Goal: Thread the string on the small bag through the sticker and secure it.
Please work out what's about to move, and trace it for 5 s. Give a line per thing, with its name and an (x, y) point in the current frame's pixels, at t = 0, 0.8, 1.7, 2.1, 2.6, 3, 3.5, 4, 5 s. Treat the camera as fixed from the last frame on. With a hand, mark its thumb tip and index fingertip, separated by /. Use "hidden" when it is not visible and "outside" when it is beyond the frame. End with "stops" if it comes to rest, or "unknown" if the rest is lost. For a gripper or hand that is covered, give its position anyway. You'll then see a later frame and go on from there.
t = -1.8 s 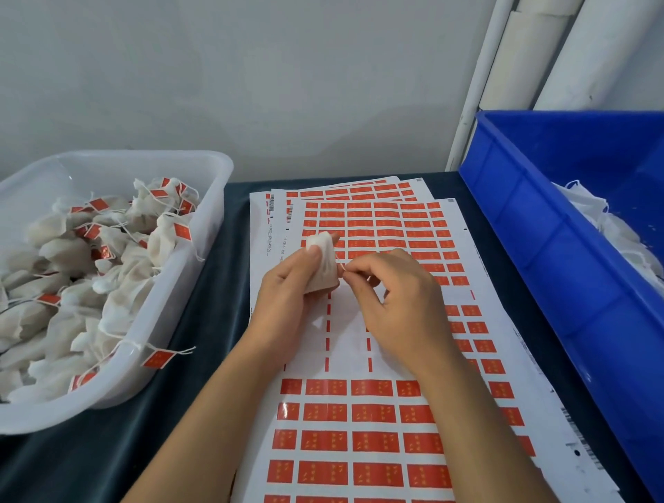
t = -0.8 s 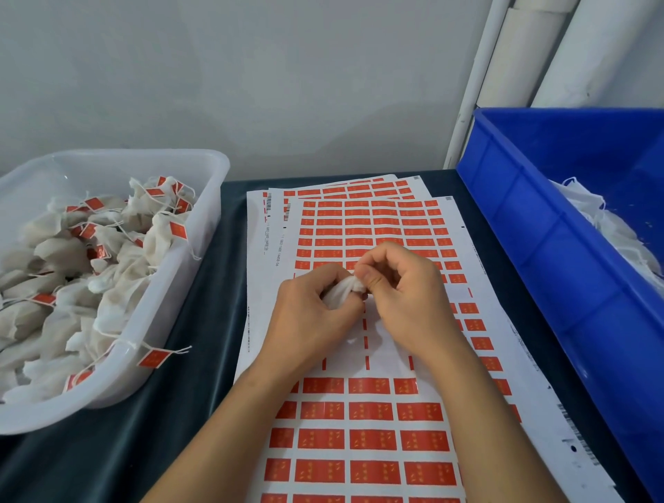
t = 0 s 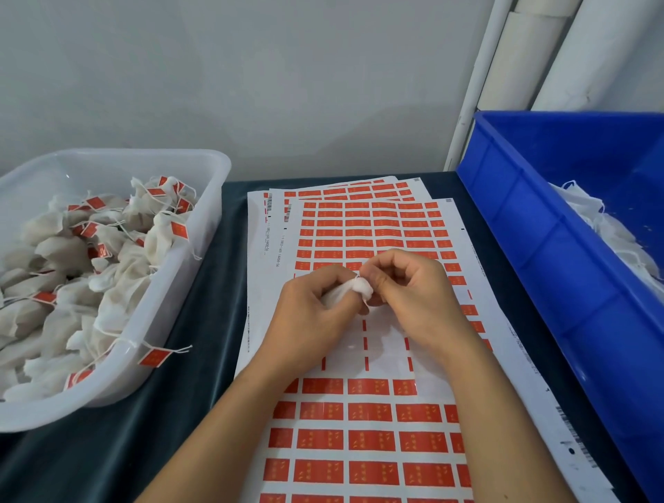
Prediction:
small white drawstring bag: (347, 291) (327, 274) (332, 276) (335, 270) (333, 270) (336, 273) (338, 306) (341, 301) (343, 293)
left hand: (364, 280)/(370, 291) (337, 267)/(341, 279) (343, 267)/(351, 292) (340, 263)/(347, 291) (335, 264)/(344, 293) (336, 267)/(345, 295) (339, 277)/(350, 301) (344, 262)/(357, 271) (342, 265)/(355, 284)
right hand: (363, 269)/(358, 270) (343, 270)/(343, 264) (351, 265)/(353, 260) (354, 276)/(346, 268) (346, 279)/(346, 264) (347, 279)/(350, 268) (347, 287)/(354, 280) (354, 274)/(361, 275) (363, 261)/(361, 272)

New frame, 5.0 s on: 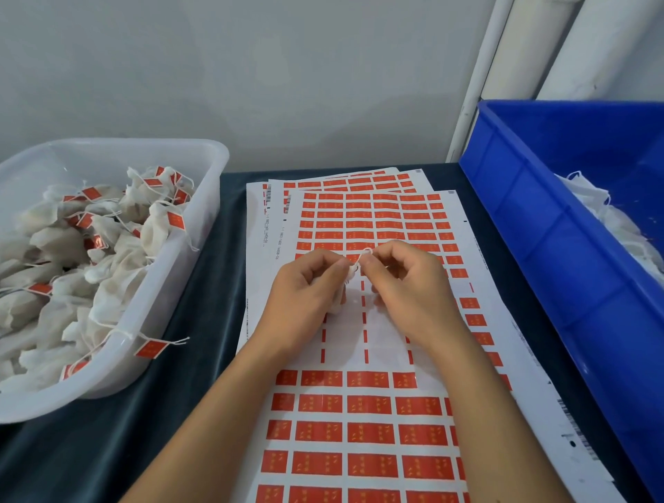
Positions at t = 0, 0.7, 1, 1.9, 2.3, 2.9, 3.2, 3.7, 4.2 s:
small white drawstring bag: (343, 285) (357, 295) (364, 285) (341, 298) stops
left hand: (342, 257)/(355, 276) (362, 269)/(366, 302) (369, 268)/(370, 303) (347, 260)/(353, 271) (351, 262)/(360, 275) stops
right hand: (363, 253)/(362, 264) (396, 247)/(398, 253) (406, 245)/(395, 239) (425, 239)/(426, 235) (380, 256)/(412, 248) (354, 266)/(379, 244) (355, 269)/(369, 243) (356, 266)/(368, 242) (354, 268)/(361, 241)

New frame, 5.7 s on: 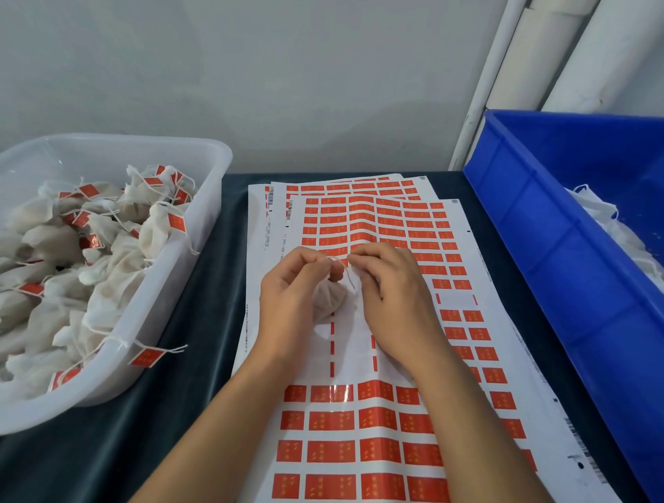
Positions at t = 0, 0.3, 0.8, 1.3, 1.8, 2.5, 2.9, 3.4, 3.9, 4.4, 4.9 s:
small white drawstring bag: (328, 299) (326, 298) (324, 301) (330, 307) (338, 315) (330, 312) (325, 310) (326, 311) (326, 311) (327, 312) (337, 314)
red sticker: (343, 262) (341, 257) (373, 253) (391, 318) (386, 305) (378, 286) (377, 257) (368, 253) (373, 251) (366, 242) (342, 254)
left hand: (326, 260)/(339, 269) (320, 261)/(334, 272) (323, 256)/(338, 269) (334, 257)/(350, 276) (349, 265)/(366, 283) (334, 253)/(353, 265) (325, 249)/(345, 256) (326, 251)/(345, 255) (326, 250)/(343, 254) (332, 253)/(346, 257) (339, 257)/(352, 255)
right hand: (360, 268)/(351, 253) (369, 259)/(348, 244) (391, 237)/(393, 216) (361, 251)/(343, 261) (357, 255)/(347, 260) (380, 254)/(367, 240) (384, 245)/(387, 223) (381, 247)/(371, 224) (384, 244)/(373, 223) (380, 245)/(377, 214) (355, 256)/(361, 239)

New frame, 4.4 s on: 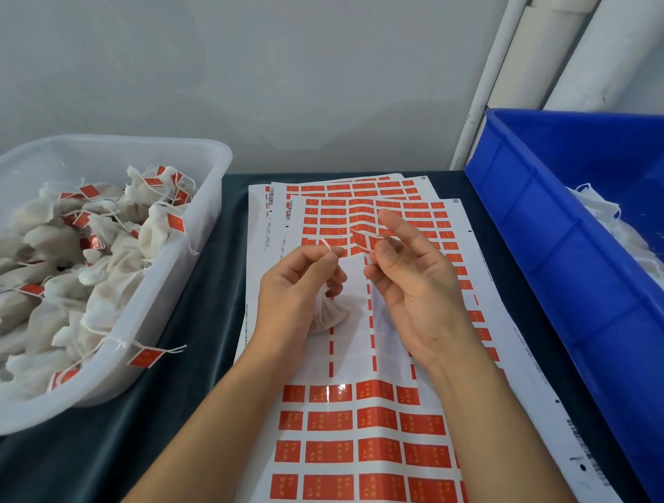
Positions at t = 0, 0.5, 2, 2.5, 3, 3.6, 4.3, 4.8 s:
red sticker: (365, 242) (342, 254) (350, 248) (340, 252) (349, 261) (342, 259) (345, 258) (354, 258)
left hand: (331, 253)/(345, 257) (339, 258)/(352, 255) (343, 259)/(361, 269) (334, 253)/(348, 270) (347, 259)/(358, 275) (340, 257)/(350, 272) (343, 257)/(356, 273) (336, 259)/(348, 260)
right hand: (380, 245)/(377, 214) (355, 256)/(360, 239) (356, 248)/(368, 240) (371, 240)/(351, 244) (365, 243)/(353, 249) (362, 245)/(351, 250) (357, 251)/(346, 259) (364, 248)/(354, 258)

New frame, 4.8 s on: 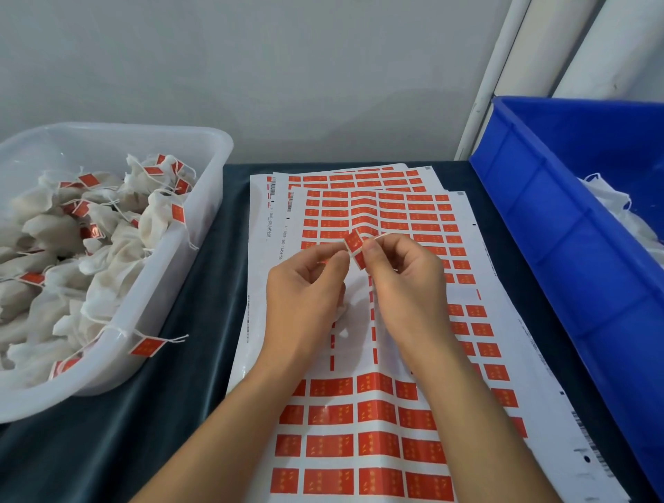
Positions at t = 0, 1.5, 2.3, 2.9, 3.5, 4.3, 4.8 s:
small white drawstring bag: (338, 309) (324, 279) (324, 309) stops
red sticker: (357, 248) (361, 253) (359, 267) (360, 268) (359, 270) (353, 265) (355, 265)
left hand: (339, 249)/(351, 250) (358, 252)/(357, 250) (351, 259)/(357, 264) (350, 260)/(357, 268) (350, 262)/(355, 269) (346, 258)/(351, 265) (343, 258)/(347, 266)
right hand: (367, 238)/(357, 248) (370, 237)/(365, 241) (370, 242)/(363, 248) (370, 242)/(361, 249) (369, 242)/(362, 249) (355, 266)/(354, 245) (368, 254)/(358, 241)

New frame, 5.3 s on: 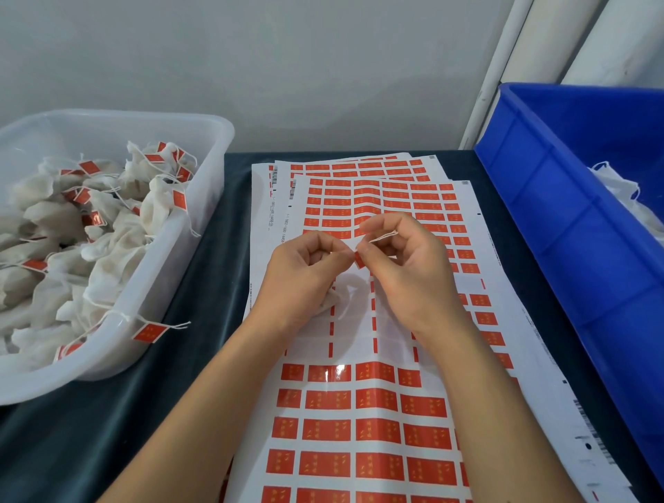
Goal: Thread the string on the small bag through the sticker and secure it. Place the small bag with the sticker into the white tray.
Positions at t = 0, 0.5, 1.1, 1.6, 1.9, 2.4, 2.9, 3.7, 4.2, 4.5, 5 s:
small white drawstring bag: (328, 300) (328, 302) (332, 302) (333, 302) (332, 302) (331, 302) (332, 301) (332, 296) (315, 302) (265, 281) (144, 232)
red sticker: (359, 258) (357, 260) (359, 262) (361, 263) (361, 260) (363, 264) (362, 259) (364, 258) (330, 264) hidden hidden
left hand: (347, 250)/(350, 257) (344, 250)/(354, 261) (346, 252)/(357, 263) (347, 250)/(358, 264) (347, 249)/(356, 262) (351, 258)/(355, 268) (357, 257)/(360, 272) (334, 262)/(344, 253) (328, 284)/(319, 289) (267, 262)/(259, 270) (112, 237)/(131, 219)
right hand: (357, 241)/(361, 224) (357, 244)/(358, 229) (358, 245)/(360, 230) (363, 244)/(362, 231) (364, 243)/(359, 232) (362, 242)/(358, 232) (362, 240)/(361, 229) (362, 238)/(368, 225) (330, 258)/(329, 247) (271, 260)/(273, 244) (135, 232)/(124, 202)

